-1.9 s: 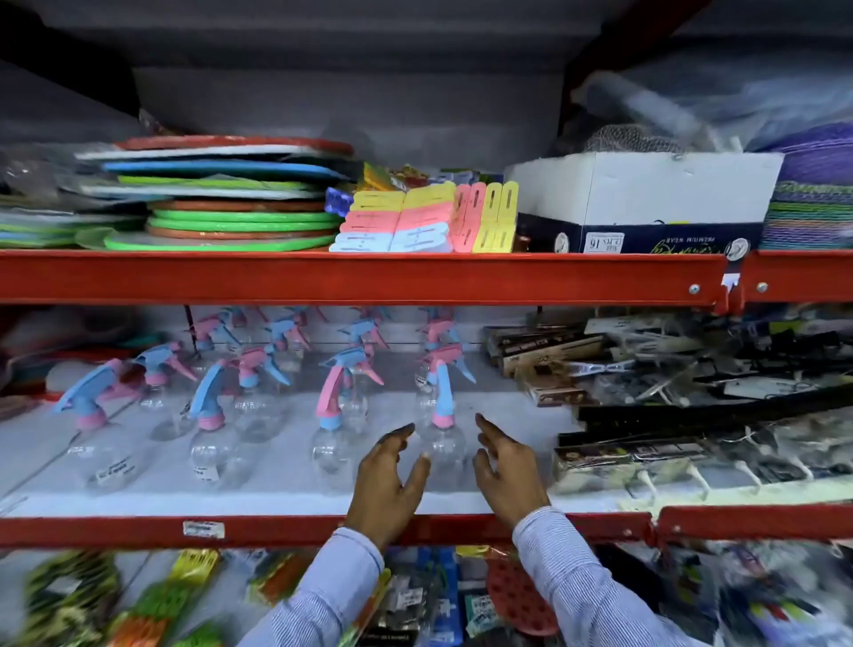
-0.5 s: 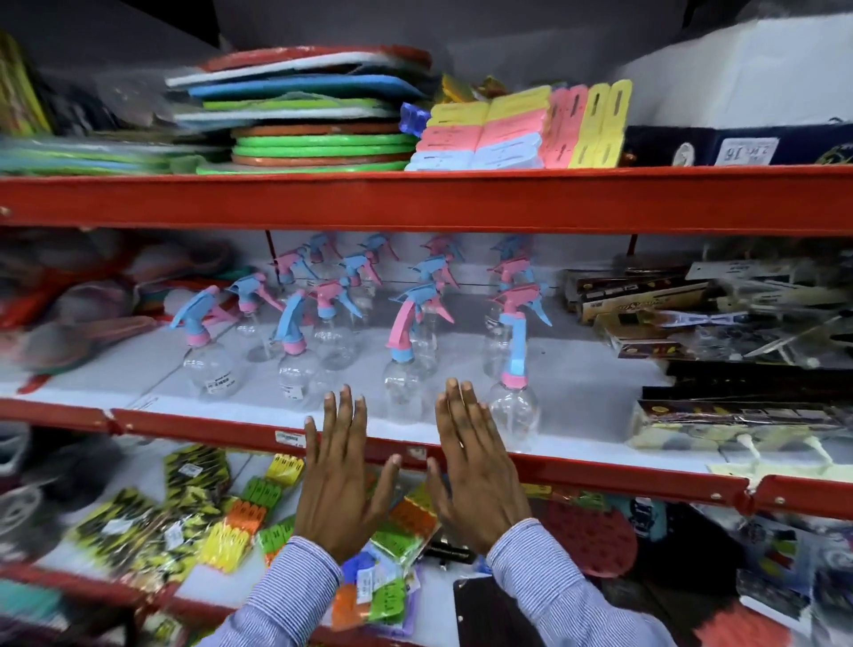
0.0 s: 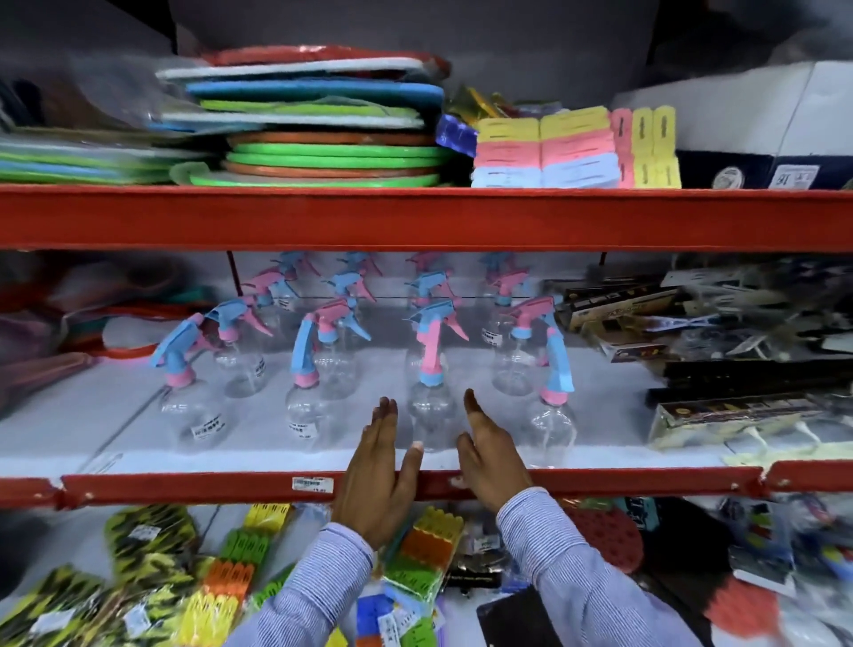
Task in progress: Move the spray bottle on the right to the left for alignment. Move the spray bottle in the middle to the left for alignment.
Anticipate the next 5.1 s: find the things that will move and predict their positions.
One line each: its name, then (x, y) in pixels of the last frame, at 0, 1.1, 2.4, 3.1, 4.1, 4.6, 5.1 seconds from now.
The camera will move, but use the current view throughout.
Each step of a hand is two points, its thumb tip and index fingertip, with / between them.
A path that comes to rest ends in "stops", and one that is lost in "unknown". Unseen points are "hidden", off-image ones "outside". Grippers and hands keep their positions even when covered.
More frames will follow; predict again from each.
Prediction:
clear spray bottle with blue head and pink trigger: (188, 392) (188, 392) (188, 392) (188, 392) (188, 394) (188, 405) (180, 409)
left hand: (420, 444)/(394, 397) (390, 486)/(364, 424) (281, 442)/(285, 392) (233, 495)/(212, 432) (146, 439)/(156, 389) (123, 454)/(134, 414) (138, 446)/(147, 404)
right hand: (463, 432)/(472, 385) (448, 485)/(461, 421) (341, 436)/(341, 392) (299, 494)/(307, 430) (207, 432)/(214, 391) (216, 435)/(226, 391) (207, 448)/(203, 418)

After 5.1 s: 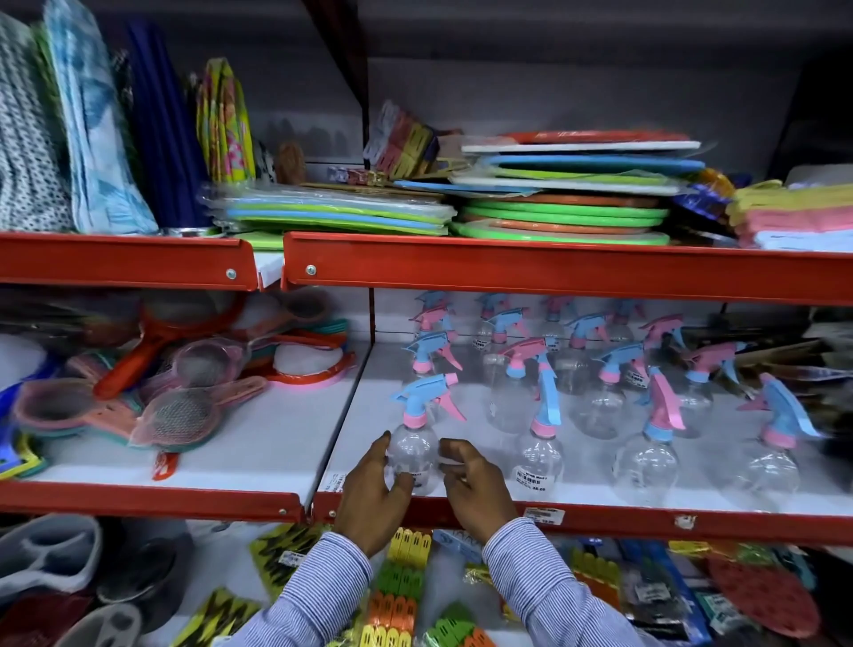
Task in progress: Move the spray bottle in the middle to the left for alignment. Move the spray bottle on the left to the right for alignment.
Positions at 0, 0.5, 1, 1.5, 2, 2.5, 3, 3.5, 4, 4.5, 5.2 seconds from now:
left hand: (408, 467)/(403, 428) (407, 468)/(409, 426) (406, 480)/(395, 429) (533, 488)/(513, 457) (544, 477)/(516, 437) (543, 481)/(522, 440) (542, 481)/(520, 440) (610, 516)/(620, 486) (681, 492)/(646, 463) (664, 492)/(625, 446) (668, 494)/(627, 447)
right hand: (450, 474)/(437, 444) (452, 476)/(437, 445) (490, 497)/(467, 462) (579, 478)/(574, 433) (578, 488)/(567, 461) (577, 492)/(563, 462) (577, 494)/(561, 462) (689, 516)/(678, 497) (686, 488)/(660, 444) (692, 503)/(676, 456) (693, 505)/(673, 468)

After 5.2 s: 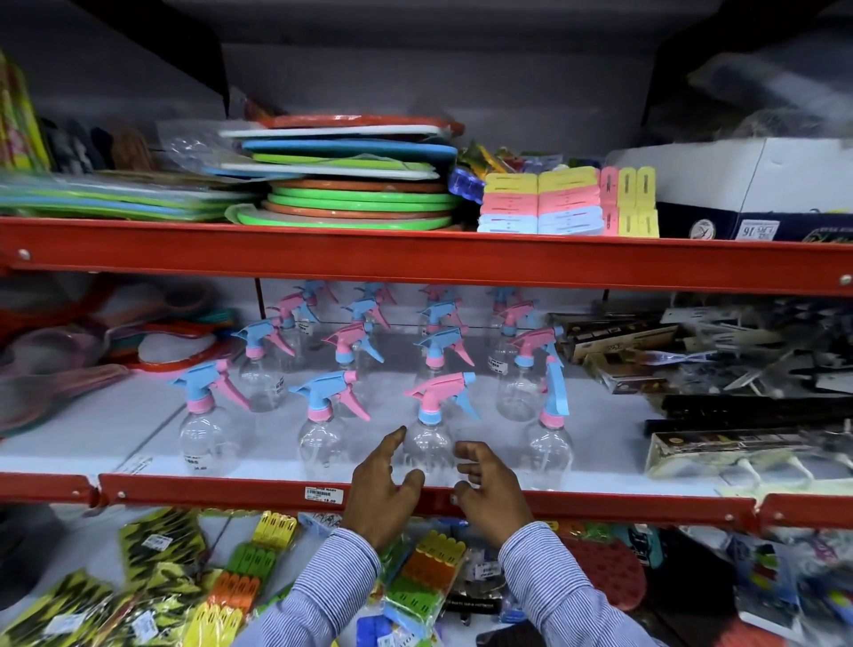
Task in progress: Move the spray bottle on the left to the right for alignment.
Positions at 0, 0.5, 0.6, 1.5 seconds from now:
left hand: (417, 472)/(407, 428) (460, 491)/(467, 449) (495, 495)/(497, 448) (551, 469)/(522, 425)
right hand: (460, 483)/(454, 448) (550, 505)/(533, 484) (578, 499)/(567, 476) (586, 482)/(578, 446)

